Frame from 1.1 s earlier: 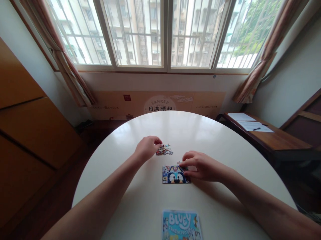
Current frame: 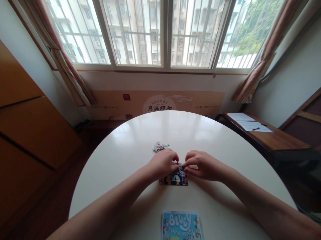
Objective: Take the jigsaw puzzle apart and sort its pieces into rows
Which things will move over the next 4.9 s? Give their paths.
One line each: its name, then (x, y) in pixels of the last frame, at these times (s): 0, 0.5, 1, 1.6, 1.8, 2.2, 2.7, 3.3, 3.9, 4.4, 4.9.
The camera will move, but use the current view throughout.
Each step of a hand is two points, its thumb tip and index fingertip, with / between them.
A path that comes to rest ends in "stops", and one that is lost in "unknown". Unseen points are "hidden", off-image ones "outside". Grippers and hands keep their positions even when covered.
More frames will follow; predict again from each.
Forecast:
small jigsaw piece: (178, 164) (174, 156) (157, 143) (156, 141) hidden hidden hidden hidden hidden hidden hidden
small jigsaw piece: hidden (182, 166) (182, 166) (182, 166) (182, 166) (182, 166) (182, 166) (185, 170) (188, 172) (183, 158) (181, 156)
left hand: (177, 167)/(178, 164) (173, 155)/(175, 156) (157, 143)/(158, 142) (155, 140)/(155, 139) (156, 141)/(156, 142) (163, 141)/(164, 143) (175, 170)/(167, 166) (177, 171)/(167, 168) (177, 172)/(168, 169) (182, 164)/(182, 156) (177, 156)/(178, 155)
right hand: (187, 171)/(183, 171) (186, 171)/(183, 172) (186, 170)/(183, 172) (186, 169)/(183, 172) (187, 169)/(183, 172) (188, 163)/(182, 162) (189, 168)/(179, 169) (191, 171)/(184, 170) (195, 172)/(191, 174) (184, 158)/(185, 155) (185, 156)/(185, 154)

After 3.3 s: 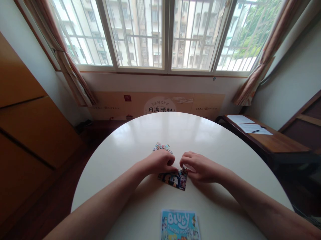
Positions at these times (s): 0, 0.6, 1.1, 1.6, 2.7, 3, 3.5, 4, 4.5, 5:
small jigsaw piece: (184, 170) (187, 172) (182, 158) (180, 156) hidden hidden hidden hidden hidden hidden
left hand: (176, 171)/(167, 168) (176, 172)/(167, 169) (182, 164)/(181, 156) (177, 156)/(178, 155) (167, 166)/(167, 164) (163, 168)/(166, 168) (166, 170)/(168, 170) stops
right hand: (190, 171)/(183, 170) (194, 172)/(190, 174) (183, 158)/(184, 156) (184, 157)/(184, 154) (183, 178)/(177, 175) (180, 188)/(170, 182) (183, 185)/(176, 182) stops

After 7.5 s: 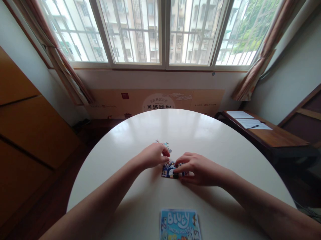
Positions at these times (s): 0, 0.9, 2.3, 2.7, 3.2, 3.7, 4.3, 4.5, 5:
small jigsaw piece: hidden hidden hidden hidden (176, 163) (175, 161) (158, 138) (158, 140) hidden
left hand: (167, 160)/(169, 159) (170, 166)/(174, 166) (154, 140)/(155, 141) (171, 158)/(173, 156) (173, 163)/(175, 163) (173, 164)/(176, 162) (156, 138)/(156, 137) (156, 140)/(156, 139) (154, 139)/(153, 140)
right hand: (182, 180)/(173, 176) (182, 179)/(174, 176) (184, 179)/(176, 177) (183, 179)/(179, 175) (183, 177)/(180, 175) stops

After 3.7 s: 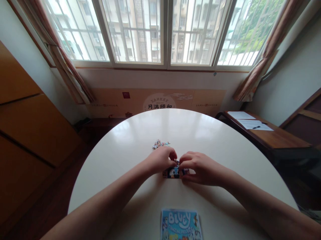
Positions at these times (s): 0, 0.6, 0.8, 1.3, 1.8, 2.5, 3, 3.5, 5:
small jigsaw piece: (177, 161) (159, 137) (159, 140) hidden hidden hidden hidden hidden hidden
small jigsaw piece: hidden hidden hidden hidden hidden (179, 165) (179, 165) (179, 164) (176, 150)
small dark jigsaw piece: hidden hidden hidden hidden hidden (183, 164) (182, 164) (183, 164) (181, 155)
left hand: (174, 164)/(177, 162) (157, 137)/(157, 137) (158, 140)/(157, 139) (155, 139)/(155, 140) (176, 168)/(167, 165) (177, 169)/(166, 166) (176, 169)/(166, 165) (176, 169)/(166, 166) (174, 148)/(173, 151)
right hand: (185, 177)/(182, 176) (185, 179)/(183, 177) (186, 178)/(183, 177) (185, 179)/(182, 176) (183, 169)/(179, 161) (182, 170)/(179, 166) (180, 170)/(179, 166) (184, 164)/(178, 159) (182, 156)/(186, 157)

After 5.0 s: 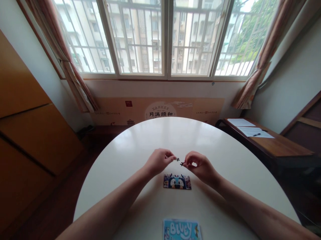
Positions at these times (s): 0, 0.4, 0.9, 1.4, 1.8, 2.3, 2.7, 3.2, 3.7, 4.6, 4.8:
small jigsaw piece: (178, 159) (162, 149) hidden hidden hidden hidden hidden hidden hidden hidden hidden
small dark jigsaw piece: (182, 164) (183, 162) (183, 162) (182, 162) (165, 146) hidden hidden hidden hidden hidden hidden
small jigsaw piece: hidden hidden hidden hidden hidden hidden hidden (168, 178) (168, 177) (169, 175) (170, 172)
left hand: (175, 157)/(175, 160) (159, 147)/(159, 150) (161, 148)/(161, 151) (179, 165)/(181, 161) (162, 149)/(165, 146) (163, 152)/(166, 148) (169, 172)/(168, 172) (165, 180)/(165, 180) (166, 178)/(169, 179) (166, 173)/(171, 176) (165, 172)/(169, 174)
right hand: (184, 165)/(187, 167) (187, 163)/(187, 165) (186, 163)/(187, 164) (184, 163)/(187, 162) (189, 159)/(189, 158) (190, 160)/(188, 159) (189, 163)/(184, 164) (182, 187)/(175, 183) (182, 187)/(174, 183) (184, 187)/(177, 183) (187, 187)/(180, 185)

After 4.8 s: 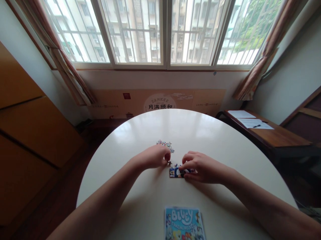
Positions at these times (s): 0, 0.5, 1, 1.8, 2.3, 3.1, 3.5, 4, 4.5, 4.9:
small jigsaw piece: (170, 163) (163, 138) (161, 141) hidden hidden hidden hidden hidden hidden hidden
small jigsaw piece: hidden hidden hidden hidden (177, 163) (177, 161) (174, 155) (161, 143) hidden hidden
small jigsaw piece: hidden hidden hidden hidden hidden (180, 161) (180, 157) (182, 155) stops
left hand: (165, 163)/(169, 165) (162, 142)/(161, 140) (159, 144)/(159, 141) (175, 162)/(176, 159) (175, 167)/(177, 162) (175, 161)/(177, 161) (174, 153)/(175, 152) (161, 142)/(161, 141) (166, 143)/(168, 141) (180, 156)/(182, 154)
right hand: (187, 176)/(180, 175) (187, 177)/(180, 175) (187, 177)/(180, 175) (186, 172)/(180, 168) (186, 171)/(183, 169) (187, 171)/(181, 168) (185, 162)/(181, 163) (187, 158)/(183, 160) (186, 157)/(182, 159) (183, 157)/(182, 157)

